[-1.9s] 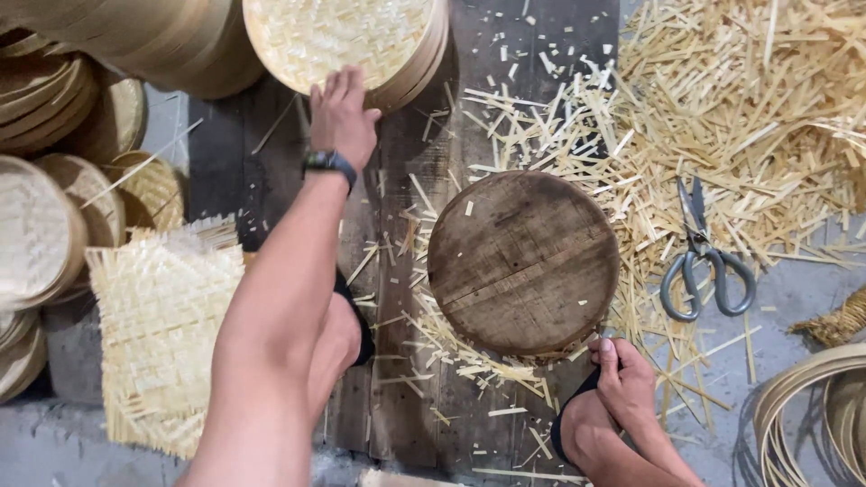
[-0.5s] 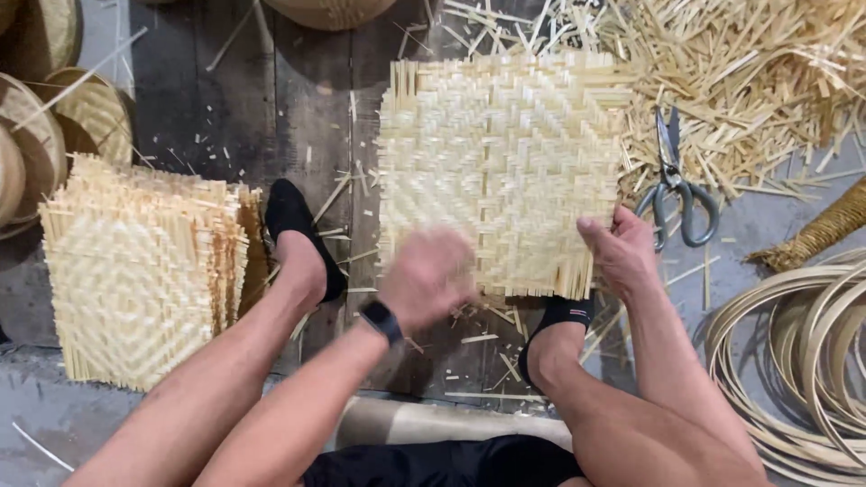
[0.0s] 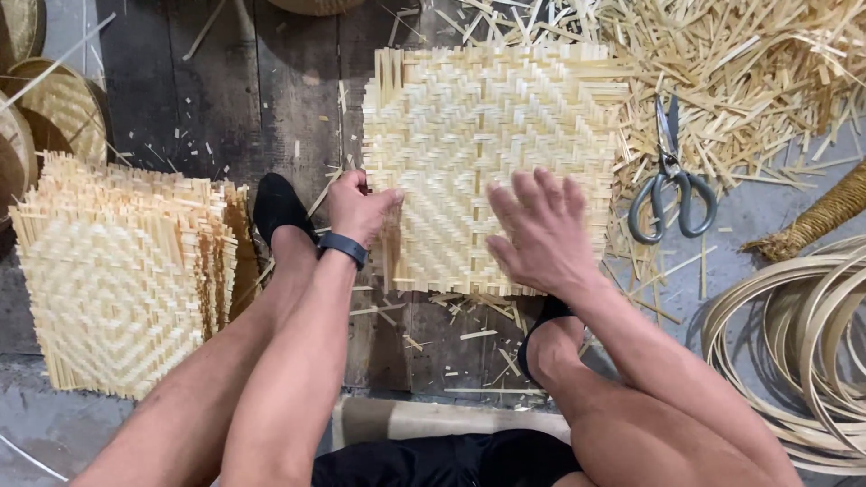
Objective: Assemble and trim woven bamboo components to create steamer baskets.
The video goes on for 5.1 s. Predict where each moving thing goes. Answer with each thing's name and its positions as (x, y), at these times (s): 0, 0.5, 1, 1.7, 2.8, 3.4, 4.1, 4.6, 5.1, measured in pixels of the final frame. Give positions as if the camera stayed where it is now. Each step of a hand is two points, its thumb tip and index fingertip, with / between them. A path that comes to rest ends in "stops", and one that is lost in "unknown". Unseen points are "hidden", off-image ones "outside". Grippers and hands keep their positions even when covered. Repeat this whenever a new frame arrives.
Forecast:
woven bamboo mat: (490, 169) (537, 154) (483, 163) (480, 159) (505, 173) stops
bamboo hoop: hidden hidden hidden outside (630, 152) (555, 207) (502, 163) (503, 164) (506, 169)
left hand: (398, 192)/(382, 189) (482, 245)/(474, 246) (400, 189)/(381, 177) (409, 181)/(363, 152) (333, 162)/(425, 117) (369, 139)/(390, 165) (401, 168)/(394, 150) (411, 181)/(404, 164) (417, 185)/(408, 168)
right hand: (495, 242)/(502, 187) (482, 245)/(486, 190) (741, 229)/(793, 203) outside unknown

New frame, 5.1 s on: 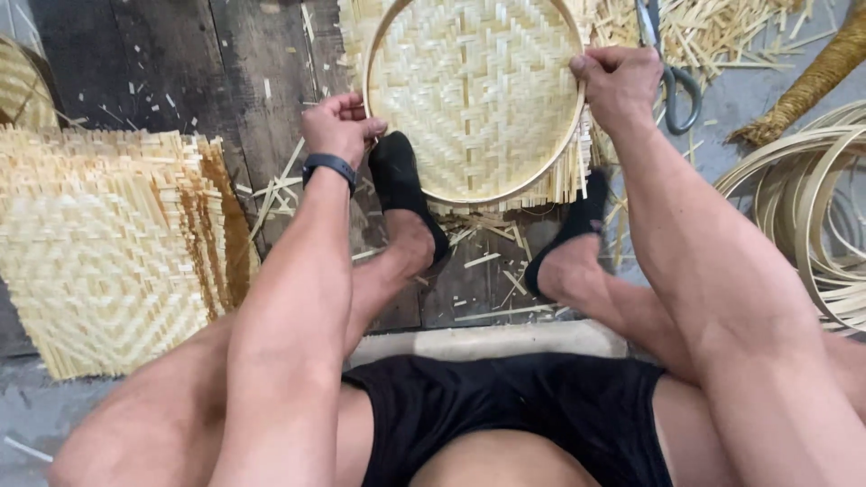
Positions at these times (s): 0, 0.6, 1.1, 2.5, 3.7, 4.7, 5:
round wooden mold: hidden hidden hidden hidden hidden (487, 80) (478, 101)
woven bamboo mat: (471, 92) (471, 92) (504, 70) (473, 113) (433, 56) (482, 85) (474, 106)
bamboo hoop: (474, 92) (473, 97) (506, 75) (473, 114) (433, 56) (482, 85) hidden
gray scissors: (666, 68) (666, 68) (666, 68) (666, 68) (666, 68) (666, 68) (623, 89)
left hand: (380, 121)/(367, 103) (369, 107)/(360, 99) outside outside/(438, 5) (301, 31)/(318, 76) (366, 23)/(383, 42) (524, 53)/(434, 48)
right hand: (575, 62)/(589, 55) (563, 75)/(580, 59) (450, 179)/(441, 132) outside/(539, 21) outside (615, 77)/(590, 67) (610, 137)/(646, 111)

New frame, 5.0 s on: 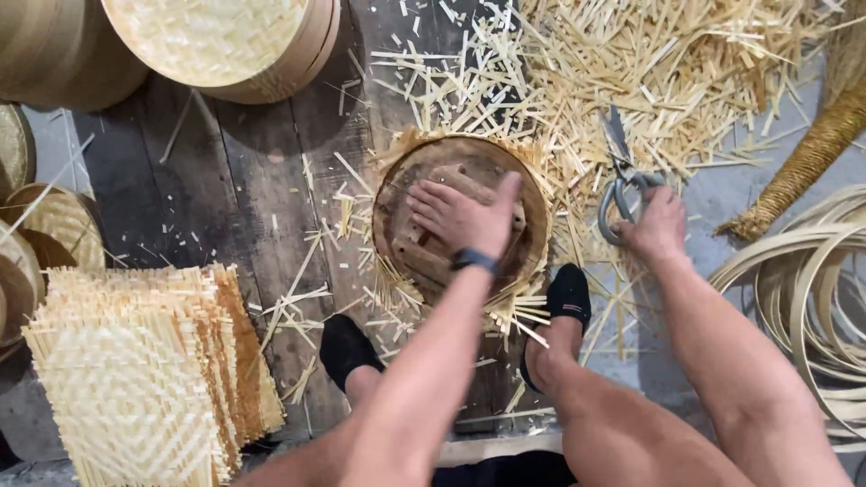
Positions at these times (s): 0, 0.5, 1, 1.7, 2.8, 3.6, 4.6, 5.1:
round wooden mold: (460, 221) (452, 218) (452, 214) (454, 218) (441, 217) (443, 227) stops
woven bamboo mat: (460, 221) (451, 218) (451, 214) (452, 218) (439, 218) (442, 228) (442, 224) hidden
gray scissors: (625, 176) (614, 228) (576, 195) (544, 169) (563, 179) (528, 165) (519, 164) (542, 174)
left hand: (499, 175)/(415, 179) (505, 220)/(461, 172) (499, 244)/(475, 179) (481, 268)/(495, 205) (481, 259)/(457, 202) (462, 289)/(467, 223) (495, 250)/(458, 185) (468, 282)/(481, 209)
right hand: (618, 223)/(654, 196) (603, 245)/(634, 237) (586, 210)/(603, 205) (553, 191)/(582, 174) (562, 197)/(586, 188) (551, 187)/(563, 167) (544, 191)/(555, 160) (558, 194)/(568, 172)

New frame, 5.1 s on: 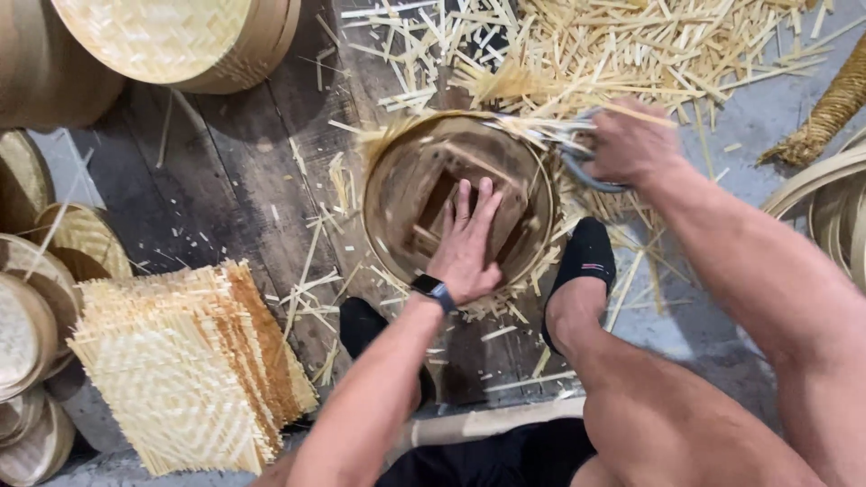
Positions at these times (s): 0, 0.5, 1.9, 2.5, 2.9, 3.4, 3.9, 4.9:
round wooden mold: (460, 206) (458, 202) (466, 210) (466, 209) (478, 224) (474, 222) (468, 212) (467, 171)
bamboo hoop: hidden hidden hidden hidden hidden hidden (468, 212) (467, 171)
gray scissors: (566, 135) (572, 133) (555, 136) (577, 118) (663, 104) stops
left hand: (490, 264)/(495, 186) (477, 263)/(490, 207) (488, 290)/(494, 215) (461, 302)/(492, 234) (488, 126)/(482, 122) (494, 119)/(478, 123) (389, 171)/(383, 171) (448, 268)/(437, 269)
right hand: (590, 154)/(601, 126) (582, 152)/(613, 132) (587, 143)/(617, 129) (600, 139)/(620, 138) (624, 175)/(644, 156) (554, 196)/(560, 203) (554, 227)/(561, 220) (555, 207)/(565, 206)

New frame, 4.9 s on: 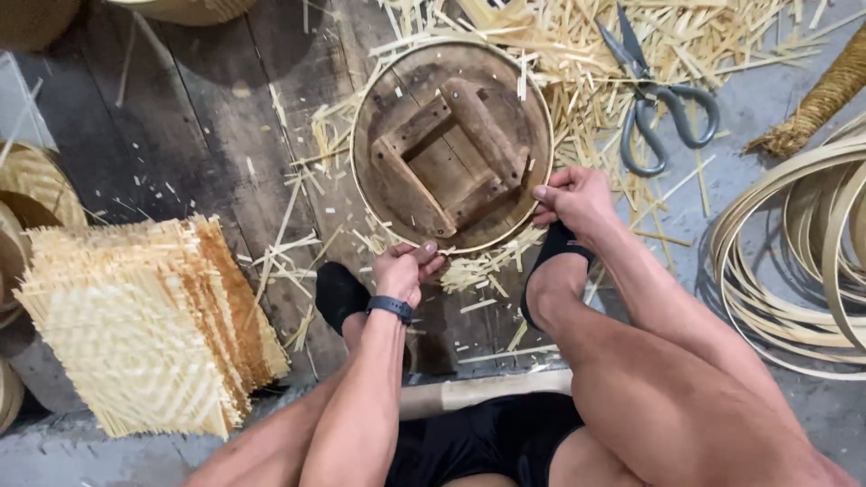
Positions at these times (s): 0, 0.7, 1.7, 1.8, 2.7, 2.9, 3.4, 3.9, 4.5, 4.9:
round wooden mold: (452, 146) (515, 134) hidden hidden (470, 154) (469, 153) (464, 150) (436, 141) (437, 139) (436, 152)
woven bamboo mat: hidden (460, 76) (441, 120) (446, 130) outside outside outside hidden hidden hidden
bamboo hoop: (452, 146) (460, 76) (441, 120) (446, 130) outside outside outside hidden hidden hidden
woven bamboo mat: (122, 352) (122, 352) (122, 352) (122, 352) (122, 352) (122, 352) (122, 352) (123, 357) (121, 347) (116, 203)
left hand: (427, 245)/(416, 245) (398, 196)/(387, 138) (524, 168)/(508, 143) (555, 202)/(543, 159) outside outside (222, 242)/(106, 224) (221, 326)/(179, 331) (135, 342)/(137, 352) (255, 303)/(231, 269)
right hand: (538, 188)/(547, 187) (618, 100)/(556, 96) (576, 192)/(553, 196) (576, 191)/(550, 202) (567, 204)/(556, 211) (566, 203)/(557, 208) (546, 197)/(540, 216) (493, 233)/(496, 248) (496, 230)/(496, 236) (563, 174)/(534, 189)

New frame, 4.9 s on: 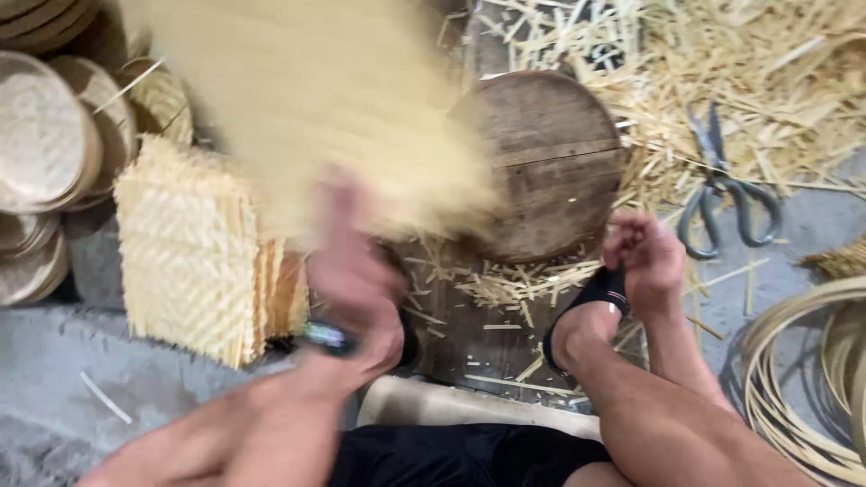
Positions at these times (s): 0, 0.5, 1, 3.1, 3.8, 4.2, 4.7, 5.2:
woven bamboo mat: (318, 101) (549, 159) (551, 149) (453, 236) stops
bamboo hoop: hidden hidden hidden (636, 141) (638, 136) (554, 150) (534, 121) (533, 148)
left hand: (359, 237)/(355, 199) (460, 167)/(425, 147) (459, 173)/(443, 173) (405, 61)/(438, 108) (543, 173)/(522, 140) (406, 99)/(428, 122) (394, 105)/(417, 113) (438, 153)/(436, 129)
right hand: (657, 219)/(619, 226) (618, 200)/(630, 188) (535, 222)/(549, 167) unknown

